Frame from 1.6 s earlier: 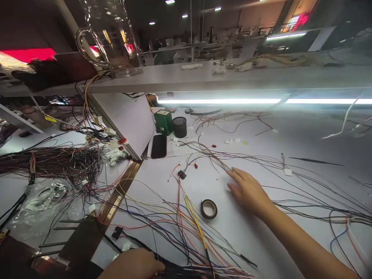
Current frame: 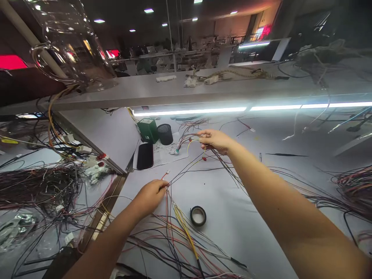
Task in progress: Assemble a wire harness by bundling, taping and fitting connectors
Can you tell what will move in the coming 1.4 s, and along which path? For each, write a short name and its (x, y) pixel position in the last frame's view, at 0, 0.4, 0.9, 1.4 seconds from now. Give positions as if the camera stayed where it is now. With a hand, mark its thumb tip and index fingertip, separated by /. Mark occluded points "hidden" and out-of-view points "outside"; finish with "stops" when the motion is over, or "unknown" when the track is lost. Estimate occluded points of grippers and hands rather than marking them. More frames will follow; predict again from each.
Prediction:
dark wires with black connector: (167, 185) (162, 190) (148, 177) (142, 176)
thin multicolored wire bundle with red and white connectors: (214, 151) (212, 161) (243, 166) (287, 169)
left hand: (165, 191)/(170, 186) (167, 177)/(172, 178) (151, 164)/(150, 165) (152, 163)/(150, 164)
right hand: (200, 141)/(197, 136) (193, 152)/(189, 144) (238, 158)/(234, 161) (274, 158)/(269, 160)

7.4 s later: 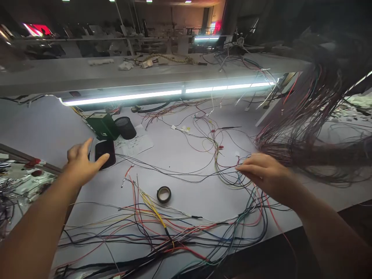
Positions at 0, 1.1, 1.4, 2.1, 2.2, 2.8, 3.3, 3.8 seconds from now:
thin multicolored wire bundle with red and white connectors: (216, 155) (214, 147) (207, 152) (204, 156) stops
thin black wires with metal terminals: hidden hidden hidden (191, 159) (198, 160) (202, 157) (217, 152) (191, 176)
left hand: (107, 150)/(96, 142) (132, 165)/(140, 158) (146, 157)/(151, 154) (137, 173)/(142, 171) (136, 175)/(141, 172) (145, 174)/(139, 166) (147, 177)/(152, 182) (161, 193)/(168, 192)
right hand: (244, 173)/(236, 171) (195, 125)/(196, 127) (188, 139)/(186, 140) (197, 173)/(190, 165) (200, 170)/(195, 161) (206, 160)/(204, 159) (221, 153)/(222, 155) (216, 156)/(216, 158)

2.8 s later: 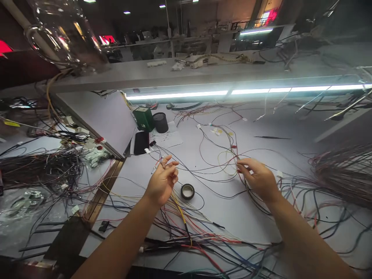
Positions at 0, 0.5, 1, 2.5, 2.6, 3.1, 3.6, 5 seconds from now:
thin black wires with metal terminals: (237, 163) (257, 162) (221, 180) (207, 218) (203, 216) (174, 246) (147, 274) (205, 208)
left hand: (176, 166)/(170, 158) (177, 169)/(180, 175) (189, 188)/(194, 189) (203, 229)/(211, 230) (201, 230)/(209, 231) (175, 244)/(174, 227) outside/(148, 273) (149, 227)/(158, 222)
right hand: (239, 167)/(236, 165) (261, 164)/(262, 166) (254, 165)/(253, 168) (211, 225)/(210, 213) (206, 224)/(206, 204) (181, 245)/(177, 249) outside (209, 168)/(209, 169)

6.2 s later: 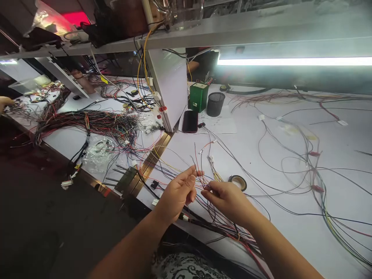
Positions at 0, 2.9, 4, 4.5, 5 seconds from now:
thin black wires with metal terminals: (201, 184) (208, 231) (221, 182) (227, 176) (216, 172)
green wire bundle with white connector: (224, 260) (224, 260) (224, 260) (182, 266) (186, 225)
left hand: (194, 176)/(199, 169) (210, 245)/(222, 236) unknown

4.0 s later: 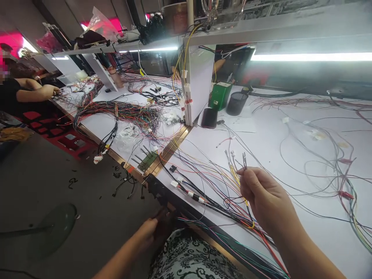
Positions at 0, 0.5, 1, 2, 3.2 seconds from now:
thin black wires with metal terminals: (245, 163) (250, 158) (239, 154) (199, 207) (200, 195)
green wire bundle with white connector: (218, 236) (204, 220) (212, 187) (180, 219) (180, 219)
thin red wire: hidden hidden hidden (195, 233) (139, 216)
right hand: (247, 172)/(239, 176) (251, 165)/(242, 165) (238, 160)/(234, 162) (206, 213)/(205, 216) (204, 198)/(206, 202)

